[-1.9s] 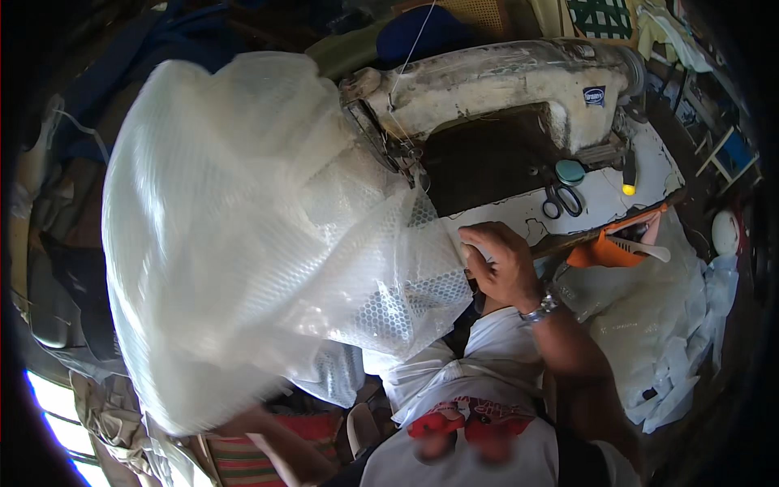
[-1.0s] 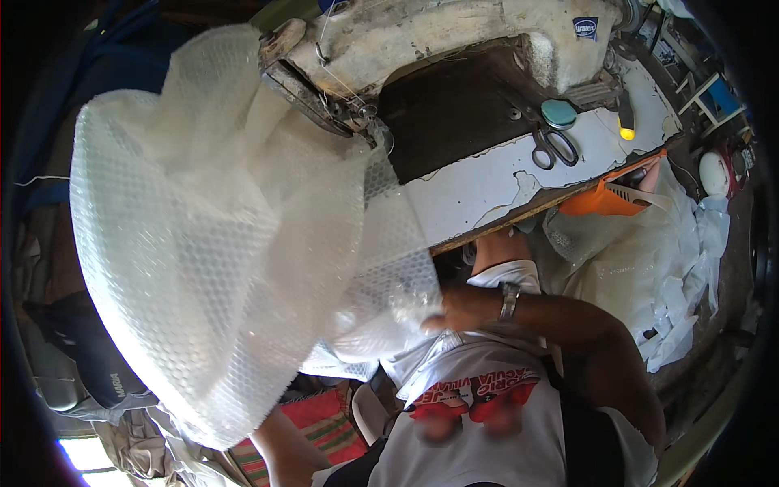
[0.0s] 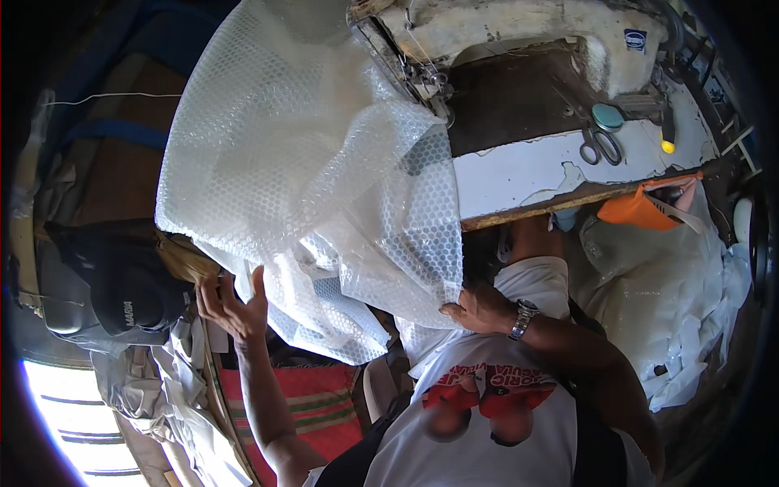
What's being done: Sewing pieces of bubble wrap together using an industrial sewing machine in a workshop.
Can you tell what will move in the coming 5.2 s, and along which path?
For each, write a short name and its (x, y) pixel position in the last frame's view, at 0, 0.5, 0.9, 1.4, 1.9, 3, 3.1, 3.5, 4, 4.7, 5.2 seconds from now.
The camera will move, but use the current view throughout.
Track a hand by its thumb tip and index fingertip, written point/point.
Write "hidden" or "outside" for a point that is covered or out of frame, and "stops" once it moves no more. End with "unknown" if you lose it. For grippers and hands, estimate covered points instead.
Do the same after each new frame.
large translucent bubble wrap sheet: (310, 177) (322, 179) (331, 198) (339, 190) (341, 199) (341, 188) (338, 191) (337, 193) (333, 205) (333, 198) (333, 191)
left hand: (253, 268)/(227, 271) (278, 333)/(293, 312) (409, 376)/(388, 365) (429, 370)/(408, 358) (406, 369)/(399, 353) (409, 262)/(417, 254) (413, 264)/(420, 256) (403, 258)/(410, 242) (436, 268)/(436, 259) (448, 275)/(441, 263) (451, 280)/(437, 270)
right hand: (439, 310)/(465, 307) (438, 319)/(465, 317) (446, 322)/(470, 315) (464, 293)/(484, 283) (429, 318)/(449, 313) (451, 271)/(467, 278) (450, 274)/(472, 284) (450, 275)/(472, 283) (455, 276)/(472, 282) (490, 229)/(483, 216) (473, 156)/(448, 148)

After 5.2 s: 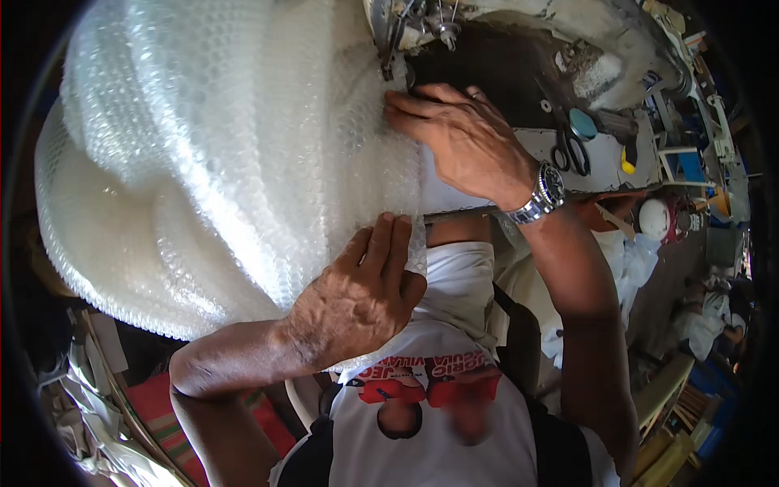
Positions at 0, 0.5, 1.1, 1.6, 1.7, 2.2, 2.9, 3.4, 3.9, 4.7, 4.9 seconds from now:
large translucent bubble wrap sheet: (237, 164) (237, 165) (240, 161) (224, 167) (212, 163) (224, 159) (219, 171) (216, 159) (213, 136) (247, 166) (230, 183)
left hand: (400, 286)/(383, 275) (404, 284)/(387, 265) (395, 283)/(384, 273) (375, 148)/(400, 130) (362, 135)/(369, 114) (320, 58)/(310, 43) (370, 59)/(369, 37) (349, 34)/(358, 17) (343, 13)/outside (157, 73)/(167, 46) (77, 286)/(82, 283)
right hand: (431, 132)/(399, 116) (444, 170)/(405, 154) (439, 209)/(409, 185) (420, 228)/(403, 190) (415, 227)/(403, 189) (407, 234)/(401, 200) (418, 238)/(403, 192) (419, 213)/(401, 164) (417, 171)/(395, 122) (474, 170)/(463, 154) (502, 264)/(494, 244)

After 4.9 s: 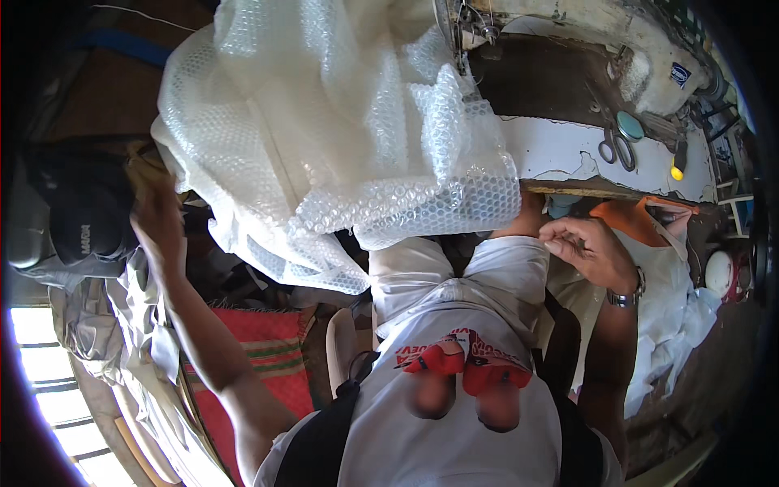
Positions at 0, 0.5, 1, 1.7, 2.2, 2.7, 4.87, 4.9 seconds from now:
large translucent bubble wrap sheet: (329, 140) (328, 148) (328, 159) (325, 109) (335, 143) (309, 122) (326, 110) (328, 111)
left hand: (175, 179)/(178, 181) (337, 231)/(324, 220) (298, 267)/(297, 260) (322, 163)/(303, 141) (269, 204)/(263, 188) (211, 159)/(206, 144) (329, 127)/(334, 75) (330, 136)/(335, 94)
right hand: (549, 248)/(545, 230) (446, 286)/(441, 273) (469, 275)/(493, 270) (427, 251)/(419, 234) (524, 225)/(510, 207) (398, 267)/(400, 253) (432, 277)/(439, 266) (433, 276)/(439, 265)

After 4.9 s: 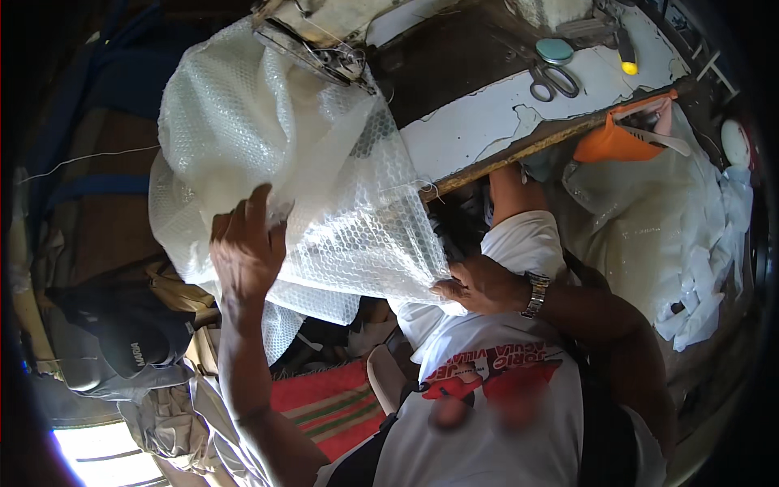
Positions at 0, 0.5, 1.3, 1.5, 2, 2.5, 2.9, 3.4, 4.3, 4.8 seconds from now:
large translucent bubble wrap sheet: (292, 183) (292, 189) (288, 182) (291, 189) (292, 198) (292, 203) (292, 199) (281, 200) (287, 181) (282, 173)
left hand: (285, 212)/(269, 180) (410, 257)/(373, 251) (435, 258)/(408, 256) (437, 260)/(413, 253) (436, 258)/(414, 249) (435, 255)/(411, 251) (433, 253)/(409, 249) (397, 169)/(384, 151) (369, 85)/(369, 70) (353, 80)/(354, 62)
right hand: (434, 292)/(439, 278) (435, 292)/(443, 276) (420, 109)/(388, 105) (421, 124)/(394, 116) (437, 140)/(398, 139) (451, 164)/(412, 158) (458, 184)/(415, 170) (440, 213)/(415, 186) (435, 215)/(425, 204) (430, 198)/(422, 189)

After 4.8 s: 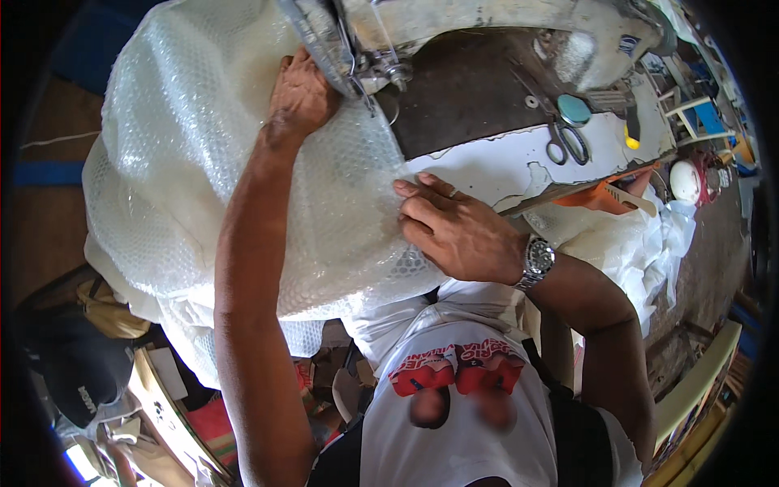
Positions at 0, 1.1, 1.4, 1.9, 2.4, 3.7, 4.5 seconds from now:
large translucent bubble wrap sheet: (243, 189) (268, 169) (271, 175) (269, 203) (236, 220) (213, 252) (186, 243)
left hand: (337, 79)/(343, 58) (322, 49)/(326, 33) (307, 45)/(309, 32) (245, 295)/(222, 284) (173, 284)/(162, 272) (68, 235)/(62, 221) (223, 150)/(240, 137)
right hand: (423, 240)/(415, 229) (391, 178)/(389, 163) (391, 168)/(387, 153) (451, 173)/(445, 136) (410, 289)/(395, 276) (249, 297)/(243, 240) (445, 264)/(273, 246)

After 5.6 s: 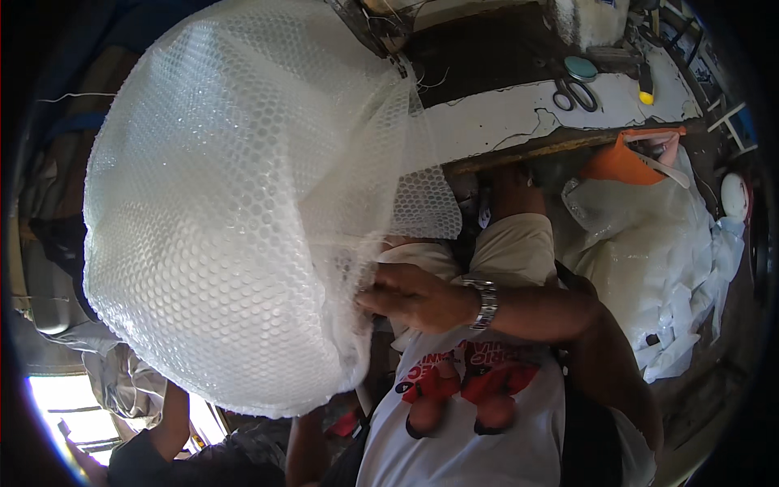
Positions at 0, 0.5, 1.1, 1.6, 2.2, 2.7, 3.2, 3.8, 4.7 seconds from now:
large translucent bubble wrap sheet: (256, 207) (280, 221) (295, 190) (289, 209) (275, 195) (280, 188) (270, 181) (278, 188) (288, 151)
left hand: (330, 348)/(310, 308) (367, 336)/(358, 278) (327, 198)/(324, 167) (437, 290)/(432, 252) (393, 285)/(406, 272) (415, 297)/(426, 275) (420, 292)/(433, 262) (417, 288)/(431, 261) (410, 276)/(437, 241)
right hand: (361, 301)/(342, 298) (450, 295)/(452, 301) (458, 224)/(459, 187) (448, 271)/(441, 267) (456, 265)/(469, 266) (471, 251)/(466, 243) (452, 101)/(417, 91) (467, 136)/(425, 120) (523, 110)/(531, 88)

